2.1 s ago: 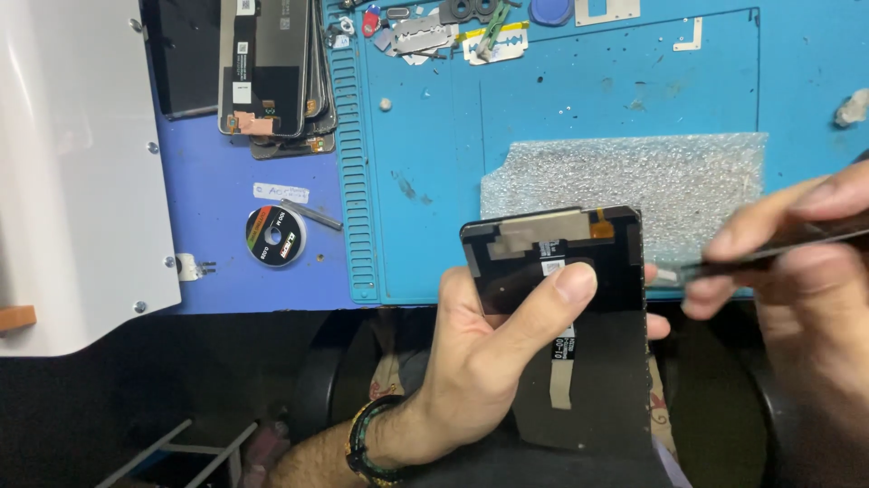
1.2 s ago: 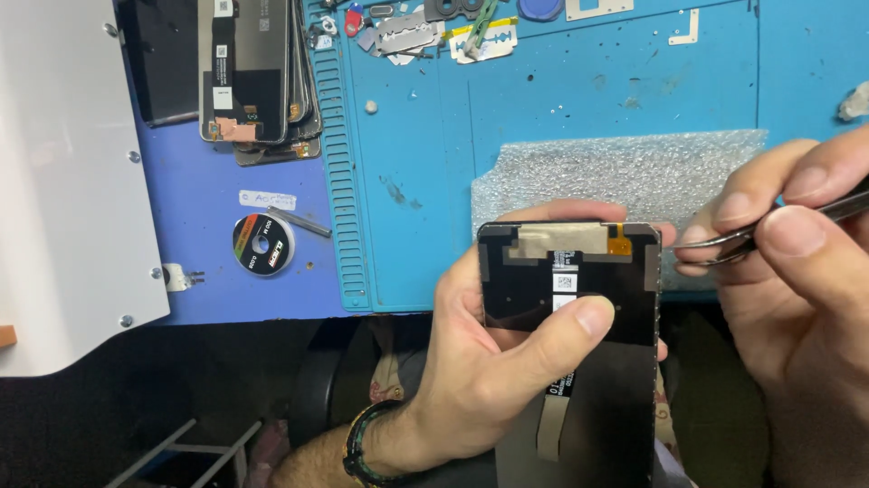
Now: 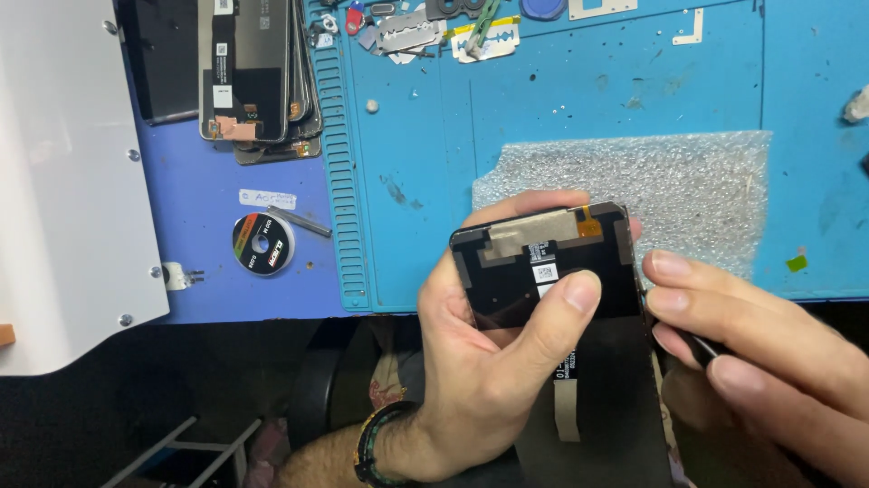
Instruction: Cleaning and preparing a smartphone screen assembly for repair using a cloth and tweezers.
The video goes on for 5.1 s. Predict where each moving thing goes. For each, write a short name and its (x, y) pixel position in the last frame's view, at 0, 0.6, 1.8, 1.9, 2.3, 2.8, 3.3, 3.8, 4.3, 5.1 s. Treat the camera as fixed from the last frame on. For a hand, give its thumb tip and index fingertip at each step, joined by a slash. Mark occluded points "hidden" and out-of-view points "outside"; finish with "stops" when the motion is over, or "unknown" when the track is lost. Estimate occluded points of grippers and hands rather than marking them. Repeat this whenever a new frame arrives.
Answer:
black smartphone screen assembly: (572, 347) (584, 360) (565, 363) (574, 367) (572, 372) (578, 376) (575, 368) (568, 364) (534, 337) (555, 347)
black curved tweezers: (713, 358) (722, 344) (718, 355) (739, 344) (729, 359) (741, 343) (730, 334) (705, 328) (740, 348) (709, 334)
left hand: (590, 284)/(579, 208) (606, 301)/(591, 229) (586, 307)/(574, 232) (594, 316)/(586, 238) (590, 320)/(580, 241) (596, 327)/(583, 245) (585, 308)/(574, 236) (580, 304)/(569, 231) (538, 270)/(529, 196) (570, 286)/(561, 213)
right hand: (728, 383)/(665, 296) (739, 374)/(676, 282) (744, 380)/(663, 306) (770, 352)/(677, 296) (761, 384)/(670, 310) (779, 367)/(682, 293) (749, 358)/(660, 293) (726, 343)/(647, 280) (762, 360)/(701, 315) (730, 348)/(648, 288)

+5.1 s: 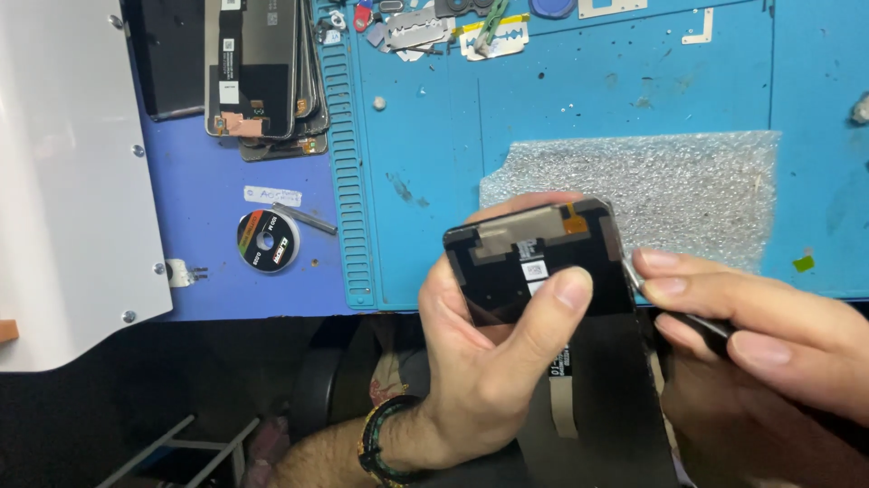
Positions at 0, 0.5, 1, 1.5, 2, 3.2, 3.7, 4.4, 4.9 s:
black smartphone screen assembly: (566, 344) (567, 345) (552, 334) (535, 321) (520, 299) (457, 297) (488, 318) (494, 390) (491, 421)
black curved tweezers: (717, 332) (710, 348) (707, 362) (698, 372) (686, 371) (671, 256) (653, 254) stops
small white cleaning brush: hidden hidden hidden hidden hidden outside outside outside (865, 328)
left hand: (582, 283)/(571, 210) (580, 287)/(569, 214) (563, 273)/(554, 204) (535, 251)/(523, 179) (504, 221)/(488, 153) (437, 210)/(411, 137) (489, 234)/(477, 186) (527, 310)/(537, 216) (548, 372)/(565, 276)
right hand: (738, 347)/(654, 287) (742, 368)/(662, 297) (730, 366)/(652, 313) (721, 387)/(642, 326) (720, 394)/(633, 324) (664, 263)/(684, 218) outside outside outside

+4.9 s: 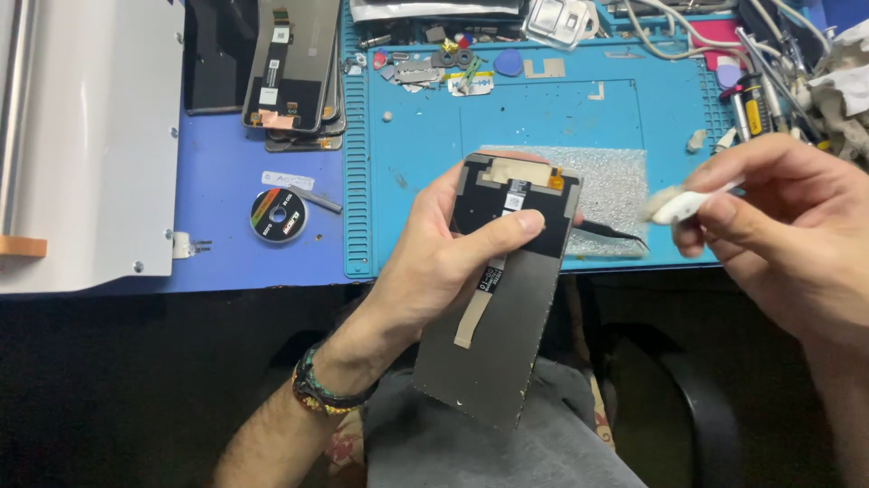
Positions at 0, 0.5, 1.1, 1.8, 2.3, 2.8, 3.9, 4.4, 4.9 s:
black smartphone screen assembly: (497, 282) (490, 338) (550, 311) (567, 286) (578, 308) (580, 297) hidden (541, 205) (498, 162)
small white cleaning brush: (699, 201) (737, 301) (757, 317) (621, 331) (790, 181) (767, 211) (652, 241) (611, 262) (592, 277)
left hand: (539, 218)/(542, 178) (529, 289)/(536, 236) (593, 263)/(597, 212) (614, 234)/(616, 187) (628, 266)/(631, 224) (636, 254)/(632, 216) unknown
right hand: (706, 212)/(705, 193) (749, 313)/(741, 298) (774, 330)/(768, 313) (628, 312)/(615, 324) (768, 228)/(749, 214) (815, 206)/(769, 190) (679, 221)/(661, 226) (638, 226)/(620, 250) (605, 257)/(587, 264)

